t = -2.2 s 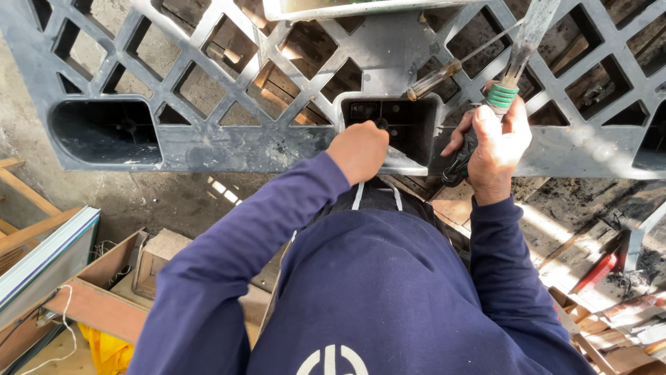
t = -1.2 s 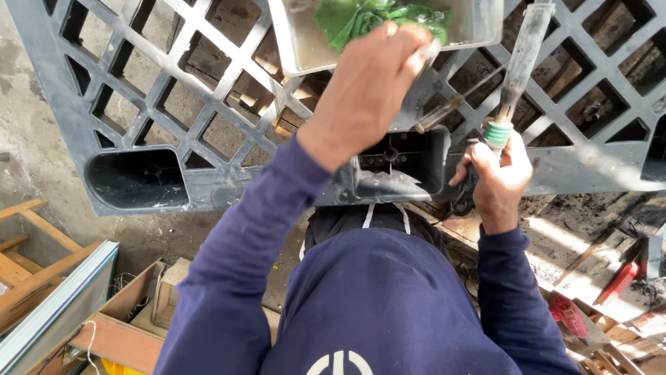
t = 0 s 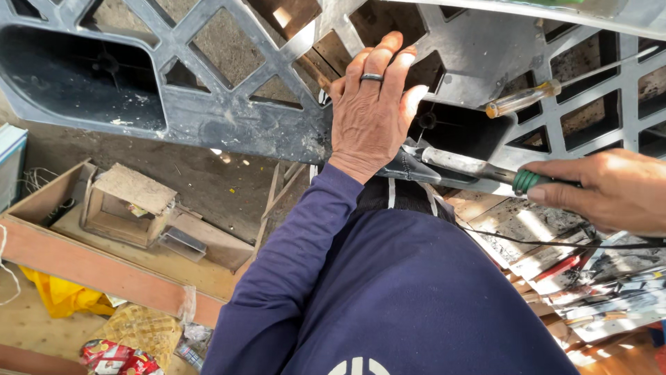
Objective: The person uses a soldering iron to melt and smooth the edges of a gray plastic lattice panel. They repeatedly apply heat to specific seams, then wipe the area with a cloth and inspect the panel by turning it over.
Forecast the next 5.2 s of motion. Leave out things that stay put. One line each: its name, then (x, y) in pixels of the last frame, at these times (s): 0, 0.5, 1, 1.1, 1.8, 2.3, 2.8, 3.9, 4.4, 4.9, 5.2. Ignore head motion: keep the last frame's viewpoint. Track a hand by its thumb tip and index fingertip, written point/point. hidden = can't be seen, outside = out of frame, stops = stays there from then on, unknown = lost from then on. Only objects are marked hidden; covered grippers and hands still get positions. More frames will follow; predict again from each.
soldering iron with green collar: (519, 180) (514, 163) (513, 164) (512, 163) (512, 164) (515, 174) (519, 179) (515, 167) (524, 170) (532, 191) (525, 180)
right hand: (535, 201)/(533, 177) (521, 169)/(524, 162) (522, 171)/(523, 167) (524, 172)/(527, 166) (525, 173)/(527, 162) (534, 182)/(531, 175) (538, 197)/(538, 182) (529, 180)/(535, 168) (534, 184)/(541, 170) (548, 208)/(547, 190) (548, 201)/(550, 182)

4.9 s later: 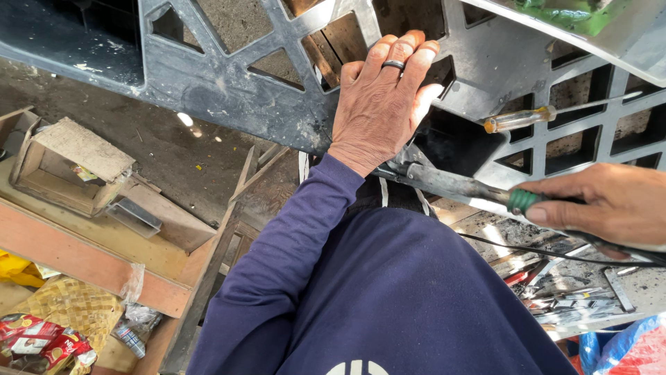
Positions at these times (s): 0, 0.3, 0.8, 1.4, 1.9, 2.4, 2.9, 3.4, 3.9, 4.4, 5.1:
soldering iron with green collar: (515, 200) (510, 189) (520, 196) (508, 181) (509, 180) (523, 203) (510, 182) (506, 170) (510, 184) (516, 208) (519, 207)
right hand: (531, 218)/(527, 200) (530, 211)/(529, 193) (533, 213)/(533, 195) (523, 194)/(529, 183) (523, 196)/(528, 183) (538, 221)/(535, 198) (525, 198)/(531, 182) (520, 186)/(531, 176) (526, 201)/(529, 186) (528, 231)/(535, 205) (530, 230)/(539, 203)

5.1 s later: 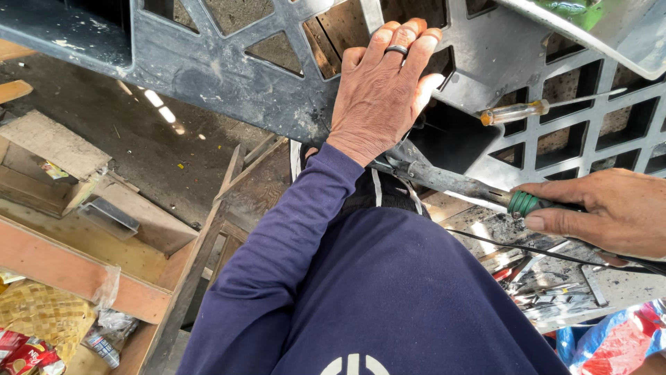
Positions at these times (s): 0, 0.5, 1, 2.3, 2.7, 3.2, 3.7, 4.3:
soldering iron with green collar: (515, 202) (504, 189) (520, 202) (441, 238) (409, 256) (367, 258) stops
left hand: (436, 81)/(433, 33) (437, 80)/(435, 30) (435, 78)/(434, 29) (410, 57)/(412, 7) (413, 76)/(415, 62) (419, 89)/(420, 70) stops
right hand: (529, 223)/(533, 198) (519, 210)/(525, 187) (529, 217)/(528, 200) (440, 267)/(452, 222) (396, 282)/(423, 248) (350, 272)/(385, 252) stops

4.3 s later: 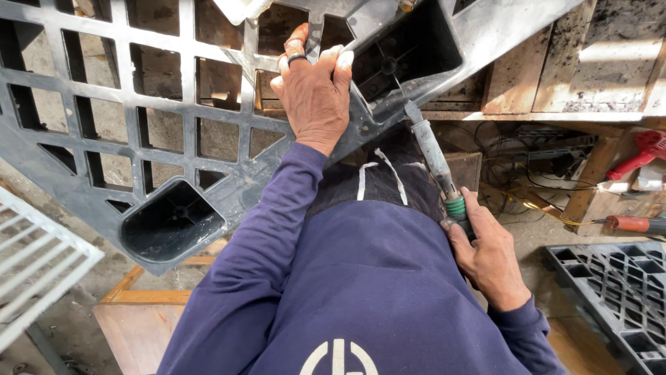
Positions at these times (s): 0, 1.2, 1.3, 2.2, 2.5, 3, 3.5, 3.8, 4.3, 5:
soldering iron with green collar: (455, 203) (452, 209) (461, 201) (526, 123) (538, 88) (513, 60) (480, 46) (521, 56) (546, 82) (469, 195)
left hand: (350, 60)/(342, 52) (347, 57)/(339, 51) (349, 57)/(339, 50) (353, 54)/(346, 45) (357, 53)/(347, 45) (354, 53)/(335, 45) (352, 49)/(332, 47) (351, 50)/(331, 46) (354, 51)/(334, 45) (350, 53)/(345, 34)
right hand: (448, 229)/(463, 190) (450, 232)/(463, 191) (459, 229)/(473, 187) (547, 150)/(547, 118) (549, 100)/(546, 77) (541, 62)/(539, 51) (502, 46)/(511, 37) (546, 53)/(541, 48) (581, 99)/(560, 76) (473, 220)/(477, 172)

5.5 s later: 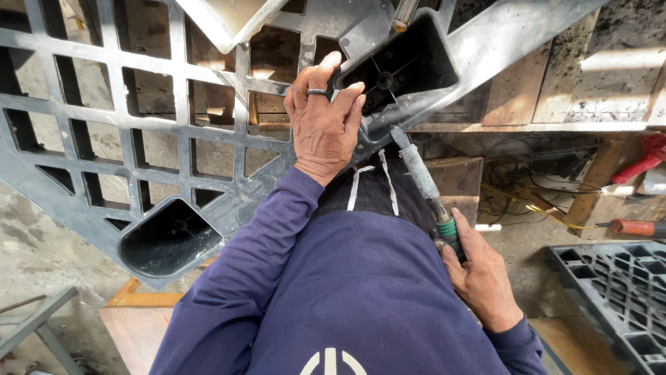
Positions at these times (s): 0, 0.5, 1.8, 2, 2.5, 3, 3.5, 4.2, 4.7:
soldering iron with green collar: (444, 225) (440, 226) (467, 151) (466, 73) (447, 51) (448, 47) (447, 38) (452, 44) (481, 135)
small grayish-white rag: hidden hidden outside outside outside hidden hidden (369, 144) (360, 102)
left hand: (362, 102)/(360, 90) (364, 100)/(361, 89) (307, 4)/outside outside outside outside (361, 158)/(364, 122) (358, 142)/(364, 137) (349, 114)/(362, 94)
right hand: (440, 245)/(455, 205) (439, 241)/(453, 200) (454, 172)/(469, 141) (449, 96)/(457, 69) (432, 74)/(437, 49) (435, 70)/(440, 35) (433, 60)/(442, 26) (440, 67)/(449, 33) (462, 154)/(474, 117)

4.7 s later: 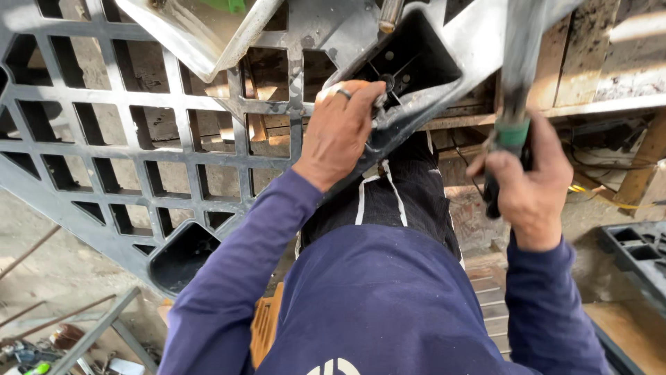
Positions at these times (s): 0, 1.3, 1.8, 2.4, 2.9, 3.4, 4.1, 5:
soldering iron with green collar: (512, 130) (464, 227) (466, 228) (503, 214) (540, 170) (588, 124) (639, 75) (614, 74)
small grayish-white rag: (379, 102) (406, 103) (408, 104) (404, 92) (403, 94) (410, 89) (406, 69) (403, 71)
left hand: (368, 114)/(380, 93) (397, 106)/(397, 90) (395, 106)/(399, 86) (396, 97)/(398, 73) (400, 99)/(401, 74) (404, 97)/(408, 72) (409, 80)/(399, 69) (409, 83)/(397, 67)
right hand: (491, 152)/(504, 111) (454, 247)/(473, 212) (454, 250)/(473, 214) (495, 246)/(514, 197) (539, 206)/(551, 163) (603, 166)/(601, 105) outside/(653, 61) (655, 94)/(636, 57)

